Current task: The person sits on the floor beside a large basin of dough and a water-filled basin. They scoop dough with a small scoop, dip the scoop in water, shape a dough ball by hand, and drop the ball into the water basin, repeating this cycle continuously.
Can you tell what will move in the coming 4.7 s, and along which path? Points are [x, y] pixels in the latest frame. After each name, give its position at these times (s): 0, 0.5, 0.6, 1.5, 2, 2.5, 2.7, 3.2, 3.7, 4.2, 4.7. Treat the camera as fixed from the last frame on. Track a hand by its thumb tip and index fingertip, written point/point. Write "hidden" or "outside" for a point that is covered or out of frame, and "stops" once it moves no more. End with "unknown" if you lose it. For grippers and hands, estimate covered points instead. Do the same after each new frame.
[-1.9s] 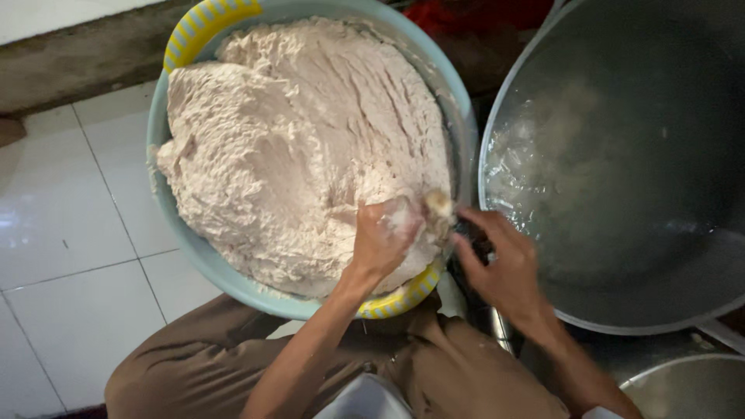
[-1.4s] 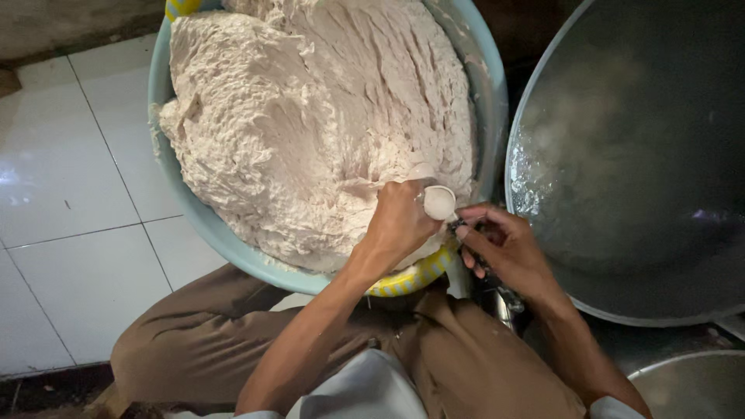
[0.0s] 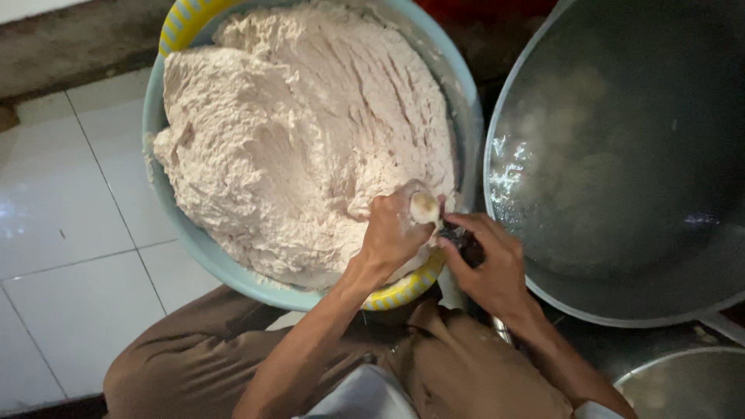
small scoop with black handle: [449, 232] [448, 256] [450, 255] [553, 166] [451, 236] [452, 255] [493, 232] [550, 154] [455, 235] [453, 259] [547, 193]
left hand: [438, 207]/[430, 198] [420, 237]/[409, 225] [421, 236]/[405, 219] [394, 209]/[390, 206] [436, 219]/[433, 208] [415, 232]/[403, 218] [403, 220]/[399, 209] [398, 226]/[385, 227] [438, 216]/[437, 202] [425, 235]/[420, 215] [394, 227]/[387, 222]
right hand: [444, 240]/[449, 214] [443, 249]/[435, 243] [449, 248]/[438, 241] [542, 171]/[548, 149] [448, 245]/[451, 224] [446, 252]/[439, 244] [494, 226]/[484, 217] [544, 160]/[548, 140] [446, 242]/[455, 219] [445, 251]/[439, 243] [538, 190]/[534, 183]

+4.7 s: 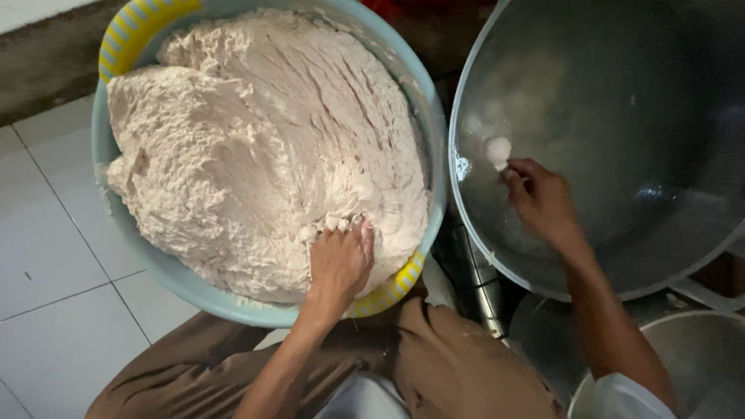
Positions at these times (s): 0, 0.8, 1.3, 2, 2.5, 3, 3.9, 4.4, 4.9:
small scoop with black handle: [514, 177] [431, 237] [434, 263] [522, 141] [430, 237] [434, 258] [479, 199] [433, 249] [438, 266]
left hand: [369, 227]/[362, 223] [416, 218]/[411, 204] [406, 236]/[396, 224] [373, 237]/[361, 234] [407, 221]/[406, 212] [403, 240]/[393, 221] [380, 210]/[380, 239] [413, 231]/[409, 211] [393, 229]/[381, 222]
right hand: [506, 175]/[502, 168] [426, 245]/[429, 220] [426, 253]/[418, 247] [523, 151]/[525, 129] [423, 243]/[431, 219] [429, 248]/[422, 245] [471, 208]/[477, 184] [427, 250]/[421, 236] [433, 254]/[423, 250]

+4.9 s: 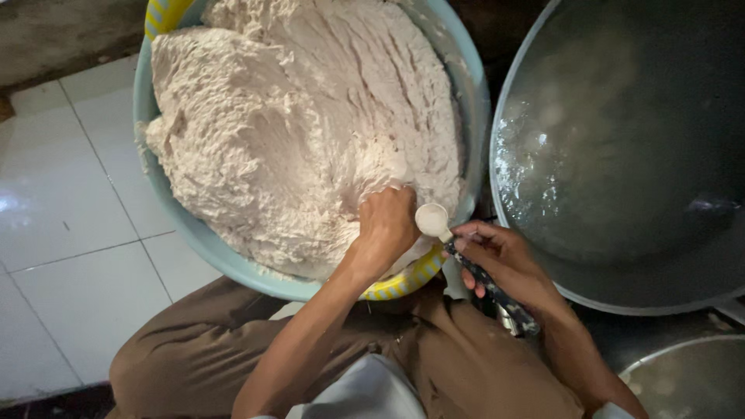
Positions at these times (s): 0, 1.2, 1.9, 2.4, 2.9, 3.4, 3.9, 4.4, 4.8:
small scoop with black handle: [463, 256] [456, 228] [448, 264] [461, 224] [445, 232] [451, 256] [547, 184] [510, 189] [453, 227]
left hand: [419, 214]/[408, 206] [444, 209]/[436, 199] [421, 215]/[406, 205] [389, 230]/[381, 212] [439, 202]/[426, 202] [419, 226]/[413, 214] [382, 226]/[371, 231] [406, 191]/[407, 218] [441, 214]/[440, 192]
right hand: [460, 243]/[449, 239] [453, 238]/[459, 216] [450, 251]/[438, 245] [453, 236]/[453, 208] [443, 241]/[449, 216] [445, 248]/[438, 239] [531, 170]/[527, 164] [500, 199]/[508, 177] [451, 238]/[452, 215]

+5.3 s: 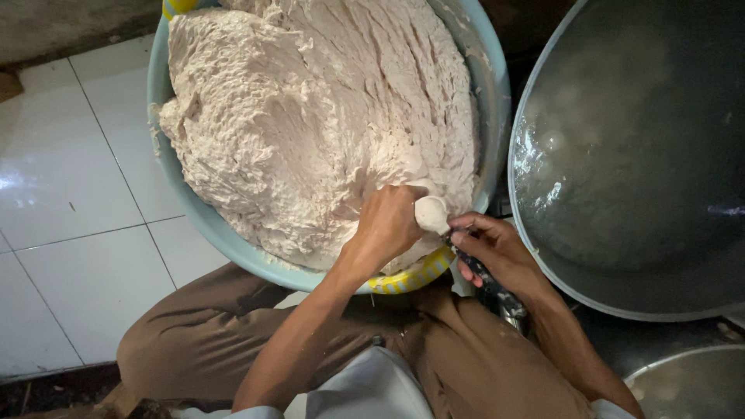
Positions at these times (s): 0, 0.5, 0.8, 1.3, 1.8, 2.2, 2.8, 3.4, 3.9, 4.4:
small scoop with black handle: [461, 250] [581, 159] [582, 136] [467, 225] [465, 249] [469, 223] [531, 182] [468, 237] [470, 256] [564, 149]
left hand: [426, 225]/[424, 204] [394, 222]/[385, 221] [401, 225]/[389, 220] [453, 202]/[447, 191] [433, 223]/[424, 209] [395, 198]/[388, 178] [405, 207]/[404, 191] [453, 229]/[448, 210] [426, 215]/[410, 199] [403, 193]/[392, 191]
right hand: [455, 237]/[446, 231] [575, 153]/[566, 147] [575, 142]/[584, 121] [460, 235]/[470, 209] [462, 242]/[454, 232] [475, 228]/[477, 206] [517, 190]/[526, 166] [464, 243]/[459, 225] [469, 244]/[458, 234] [557, 159]/[564, 137]

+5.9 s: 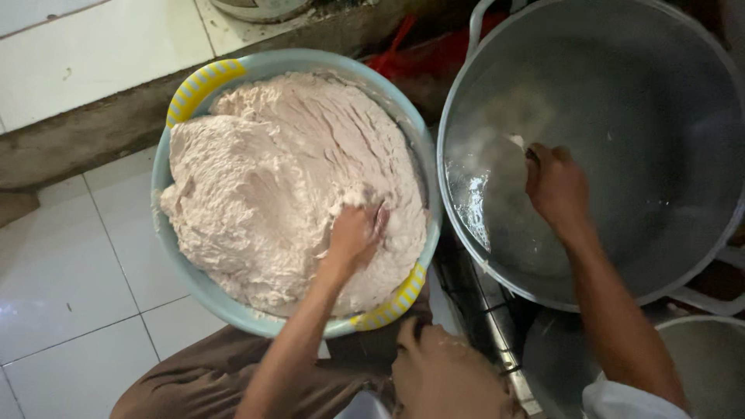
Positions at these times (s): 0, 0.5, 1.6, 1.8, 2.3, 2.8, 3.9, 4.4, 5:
small scoop with black handle: [531, 154] [474, 211] [442, 223] [421, 234] [410, 251] [425, 265] [423, 260] [429, 281] [505, 218]
left hand: [383, 212]/[379, 213] [373, 240]/[375, 214] [385, 243]/[357, 240] [371, 225]/[370, 225] [400, 228]/[391, 227] [402, 253]/[382, 232] [409, 235]/[399, 237] [401, 266]/[391, 251] [362, 254]/[356, 263]
right hand: [529, 160]/[533, 146] [475, 220]/[473, 196] [439, 232]/[435, 207] [421, 244]/[415, 218] [412, 262]/[410, 237] [420, 266]/[414, 254] [422, 270]/[423, 247] [424, 276]/[417, 270] [501, 219]/[497, 208]

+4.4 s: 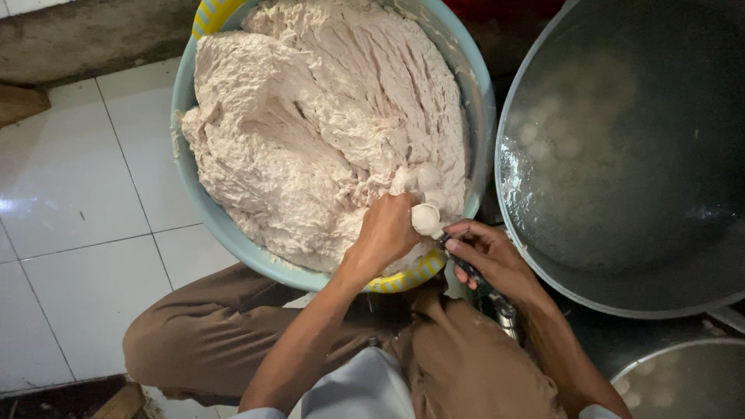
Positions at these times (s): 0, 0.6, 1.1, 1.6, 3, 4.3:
small scoop with black handle: [454, 251] [547, 198] [530, 200] [454, 234] [541, 182] [487, 248]
left hand: [426, 231]/[418, 213] [386, 211]/[377, 219] [401, 215]/[393, 206] [448, 212]/[437, 204] [407, 213]/[405, 206] [411, 217]/[407, 203]
right hand: [450, 246]/[443, 237] [543, 199]/[541, 186] [522, 210]/[529, 186] [456, 246]/[456, 225] [531, 191]/[536, 167] [491, 243]/[480, 233]

